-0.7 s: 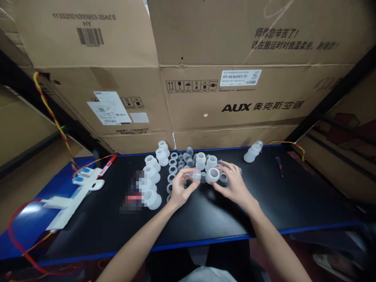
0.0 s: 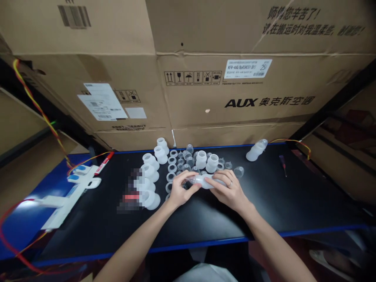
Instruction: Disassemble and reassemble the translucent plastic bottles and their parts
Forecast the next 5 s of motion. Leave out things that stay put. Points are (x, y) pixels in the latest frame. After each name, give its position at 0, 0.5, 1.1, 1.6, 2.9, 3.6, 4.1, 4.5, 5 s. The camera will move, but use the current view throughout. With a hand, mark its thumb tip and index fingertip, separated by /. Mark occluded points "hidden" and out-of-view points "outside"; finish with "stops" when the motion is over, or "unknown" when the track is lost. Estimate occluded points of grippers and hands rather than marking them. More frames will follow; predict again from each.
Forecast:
translucent bottle body: (208, 182) (212, 184) (216, 187) (216, 187) (220, 216) (253, 179) (211, 200) (205, 194) (204, 199)
translucent screw collar: (198, 180) (197, 183) (202, 182) (200, 185) (207, 195) (261, 174) (213, 195) (212, 189) (212, 194)
clear bottle nipple: (192, 179) (191, 182) (195, 180) (194, 186) (203, 188) (265, 170) (213, 193) (216, 185) (218, 190)
clear dome cap: (239, 172) (239, 172) (239, 172) (239, 172) (239, 172) (239, 172) (239, 172) (236, 175) (217, 191)
left hand: (201, 184)/(199, 177) (201, 189)/(200, 175) (201, 184)/(201, 177) (205, 196)/(205, 182) (207, 199)/(207, 175) (209, 194)/(214, 185) (215, 205)/(215, 193) (212, 198)/(213, 190) (213, 205)/(210, 201)
right hand: (213, 184)/(204, 180) (209, 190)/(211, 173) (209, 190)/(211, 184) (214, 183)/(213, 179) (226, 218)/(210, 211) (249, 186)/(252, 182) (215, 207)/(215, 188) (235, 174)/(236, 169) (217, 195)/(214, 184)

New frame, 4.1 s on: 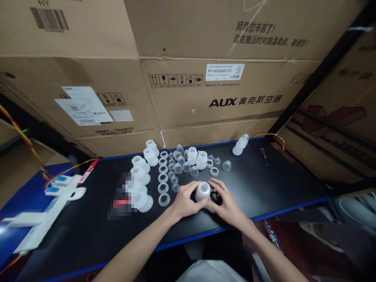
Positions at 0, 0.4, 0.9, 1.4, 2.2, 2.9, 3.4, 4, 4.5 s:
translucent bottle body: (202, 193) (197, 189) (196, 193) (198, 209) (233, 156) (234, 152) stops
translucent screw collar: (204, 189) (202, 183) (203, 187) (206, 195) (238, 147) stops
clear bottle nipple: (204, 186) (206, 179) (208, 183) (210, 189) hidden hidden hidden hidden hidden
clear dome cap: (227, 166) (224, 168) (207, 183) (209, 191) (241, 142) stops
left hand: (207, 197)/(206, 186) (203, 191)/(204, 184) (204, 197)/(201, 194) (204, 200)/(211, 197) (205, 194)/(205, 180) (198, 184)/(197, 178) (198, 183)/(200, 180) (199, 183)/(199, 169) (201, 187)/(205, 176)
right hand: (206, 199)/(206, 182) (223, 167)/(224, 163) (207, 186)/(204, 178) (213, 192)/(207, 184) (231, 158)/(243, 142) (215, 160)/(215, 150) (216, 159)/(217, 159) (210, 167)/(210, 166) (212, 167)/(211, 169)

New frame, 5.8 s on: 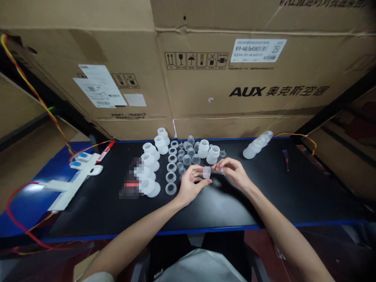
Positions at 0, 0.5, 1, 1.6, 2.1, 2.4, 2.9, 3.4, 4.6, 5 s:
translucent bottle body: (213, 154) (213, 154) (213, 154) (213, 154) (213, 154) (213, 154) (211, 170) (214, 173) (210, 164) (210, 165)
translucent screw collar: (207, 172) (211, 180) (207, 190) (212, 181) (202, 170) (192, 165) (197, 167) (196, 169) (194, 161) (193, 166)
clear bottle nipple: (220, 169) (212, 179) (205, 188) (210, 179) (197, 169) (188, 162) (191, 166) (188, 167) (187, 161) (185, 165)
left hand: (212, 180)/(204, 169) (216, 191)/(213, 172) (216, 205)/(213, 184) (215, 196)/(211, 172) (193, 169)/(198, 166) (185, 161)/(187, 162) (189, 164)/(191, 164) (200, 174)/(191, 165) (194, 165)/(188, 160) (195, 172)/(187, 161)
right hand: (219, 168)/(219, 168) (208, 178)/(207, 170) (204, 195)/(206, 181) (206, 179)/(208, 175) (215, 164)/(214, 154) (211, 159)/(218, 151) (209, 176)/(207, 162) (211, 173)/(211, 158) (217, 170)/(219, 159) (222, 166)/(219, 161)

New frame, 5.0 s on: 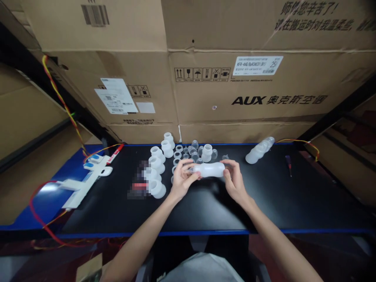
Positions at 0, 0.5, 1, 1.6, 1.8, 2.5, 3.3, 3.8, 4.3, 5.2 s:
translucent bottle body: (213, 170) (198, 219) (201, 223) (250, 181) (252, 172) (251, 167) stops
translucent screw collar: (197, 170) (179, 218) (182, 216) (259, 177) (258, 167) (258, 162) stops
clear bottle nipple: (190, 169) (172, 217) (173, 215) (265, 174) (263, 164) (261, 159) stops
translucent screw collar: (228, 175) (228, 175) (228, 175) (228, 175) (228, 175) (222, 182) (216, 188) (203, 178) (202, 174) (203, 191)
clear bottle nipple: (226, 157) (226, 157) (226, 157) (226, 157) (226, 157) (224, 158) (217, 170) (213, 164) (209, 174) (204, 187)
left hand: (199, 176)/(192, 166) (184, 211)/(183, 199) (190, 220)/(188, 200) (203, 176)/(206, 172) (203, 179)/(208, 173) (198, 174)/(201, 167) (211, 185)/(217, 182) (210, 183)/(203, 181) (206, 183)/(200, 175) (213, 211)/(205, 189)
right hand: (225, 172)/(221, 167) (212, 226)/(210, 205) (210, 228)/(201, 217) (243, 185)/(249, 182) (245, 177)/(253, 175) (221, 161)/(225, 158) (212, 165)/(215, 164) (216, 161)/(221, 160) (208, 177)/(209, 170) (197, 192)/(199, 183)

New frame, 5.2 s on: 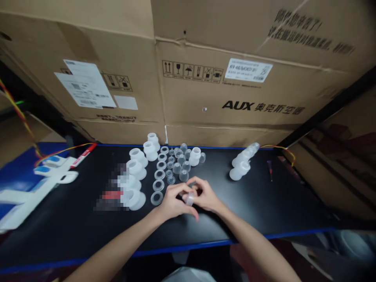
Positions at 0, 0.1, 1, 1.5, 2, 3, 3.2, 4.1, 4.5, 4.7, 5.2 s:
translucent bottle body: (194, 157) (194, 157) (196, 158) (186, 177) (189, 181) (187, 191) (185, 187) (191, 189) (194, 185) (201, 174) (216, 165)
translucent screw collar: (189, 199) (191, 200) (216, 164) (205, 166) (200, 175) (202, 182) (197, 175) (202, 182) (202, 180) (206, 170) (220, 160)
clear bottle nipple: (190, 196) (189, 199) (221, 164) (208, 165) (205, 173) (208, 180) (203, 169) (206, 179) (204, 178) (208, 168) (222, 158)
left hand: (199, 223)/(191, 197) (200, 224)/(192, 199) (200, 161)/(197, 152) (191, 179)/(189, 168) (197, 184)/(196, 171) (196, 185)/(201, 181) (192, 179)/(197, 181) (202, 193)/(202, 181) (201, 188)/(201, 173) (196, 184)/(199, 172) (192, 185)/(205, 179)
right hand: (182, 200)/(186, 190) (182, 202)/(186, 189) (219, 165)/(213, 158) (210, 169)/(206, 159) (204, 180)/(200, 168) (208, 183)/(203, 182) (214, 181)/(212, 177) (202, 184)/(204, 181) (202, 181)/(203, 174) (204, 173)/(205, 167) (215, 163)/(225, 153)

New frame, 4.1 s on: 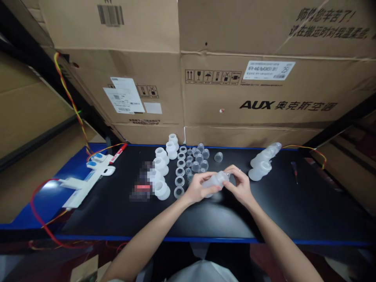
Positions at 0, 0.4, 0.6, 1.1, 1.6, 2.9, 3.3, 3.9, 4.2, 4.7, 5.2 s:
translucent bottle body: (211, 185) (214, 181) (220, 172) (234, 164) (226, 168) (216, 175) (237, 160) stops
translucent screw collar: (222, 179) (221, 177) (225, 168) (238, 159) (218, 162) (219, 171) (241, 153) stops
clear bottle nipple: (227, 175) (224, 175) (226, 166) (240, 156) (213, 159) (220, 168) hidden hidden hidden hidden hidden
clear dome cap: (204, 166) (204, 166) (204, 166) (204, 166) (205, 162) (220, 169) (243, 150) stops
left hand: (222, 188)/(221, 178) (220, 185)/(220, 170) (215, 181)/(217, 169) (211, 182)/(223, 177) (204, 164)/(200, 156) (215, 175)/(215, 168) (215, 178)/(216, 179) (210, 171)/(210, 174) (202, 163)/(201, 168) (195, 163)/(196, 160) (205, 169)/(207, 160)
right hand: (222, 181)/(223, 178) (222, 178)/(222, 172) (223, 171)/(224, 165) (233, 162)/(243, 152) (221, 172)/(223, 160) (214, 180)/(215, 170) (232, 162)/(241, 153) (207, 182)/(202, 175) (201, 188)/(198, 182) (198, 190)/(194, 190) (208, 182)/(205, 176)

